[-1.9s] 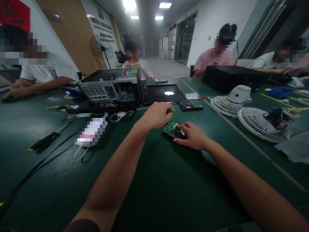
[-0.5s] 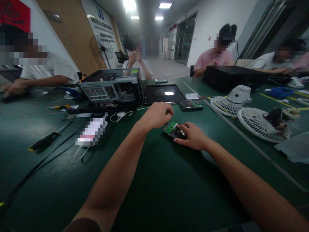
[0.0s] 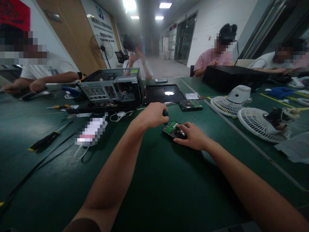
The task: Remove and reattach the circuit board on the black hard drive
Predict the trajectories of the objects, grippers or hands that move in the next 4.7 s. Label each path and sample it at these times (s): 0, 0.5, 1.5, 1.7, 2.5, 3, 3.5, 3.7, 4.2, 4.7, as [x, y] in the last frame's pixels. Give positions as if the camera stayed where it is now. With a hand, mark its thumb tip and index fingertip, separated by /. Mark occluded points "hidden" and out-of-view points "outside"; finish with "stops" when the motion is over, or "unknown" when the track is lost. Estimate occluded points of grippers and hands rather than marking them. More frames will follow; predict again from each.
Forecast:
left hand: [166, 118]/[166, 117] [161, 116]/[165, 114] [167, 118]/[169, 114] [166, 120]/[166, 114] [168, 115]/[171, 116] [167, 117]/[168, 114] [165, 118]/[170, 116] [169, 115]/[170, 117] [164, 117]/[170, 116] [167, 117]/[167, 110]

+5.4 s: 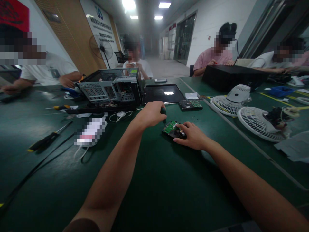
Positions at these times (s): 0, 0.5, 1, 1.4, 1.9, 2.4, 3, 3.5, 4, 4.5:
black hard drive with green circuit board: [175, 131] [182, 134] [181, 136] [181, 136] [181, 136] [181, 136] [181, 136] [181, 136] [183, 134] [184, 134]
dark green-handled screwdriver: [164, 114] [163, 112] [164, 112] [164, 112] [164, 113] [164, 112] [164, 112] [168, 111] [171, 113] [171, 113]
left hand: [166, 116]/[165, 111] [165, 113]/[165, 108] [164, 113]/[164, 108] [164, 113]/[165, 109] [165, 113]/[166, 109] [165, 113]/[166, 109] [164, 113]/[165, 109] [170, 112]/[172, 104] [173, 113]/[176, 105] [173, 113]/[176, 106]
right hand: [175, 139]/[176, 126] [187, 134]/[182, 122] [194, 121]/[193, 119] [195, 121]/[195, 121] [177, 125]/[177, 126] [172, 126]/[173, 127] [174, 124]/[174, 126] [186, 121]/[185, 122] [191, 124]/[190, 125] [191, 125]/[191, 126]

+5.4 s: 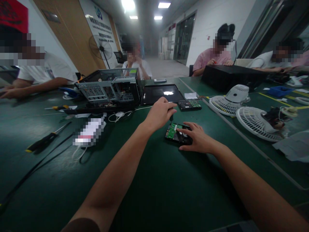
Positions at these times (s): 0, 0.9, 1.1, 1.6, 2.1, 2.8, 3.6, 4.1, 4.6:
left hand: [176, 110]/[177, 105] [175, 110]/[176, 108] [171, 109]/[176, 104] [177, 113]/[177, 112] [173, 110]/[176, 107] [172, 108]/[174, 107] [171, 108]/[175, 104] [171, 108]/[176, 104] [173, 107]/[174, 107]
right hand: [181, 148]/[177, 129] [183, 143]/[177, 130] [188, 140]/[176, 130] [174, 147]/[174, 132] [183, 142]/[175, 132] [179, 140]/[172, 130] [181, 140]/[174, 130] stops

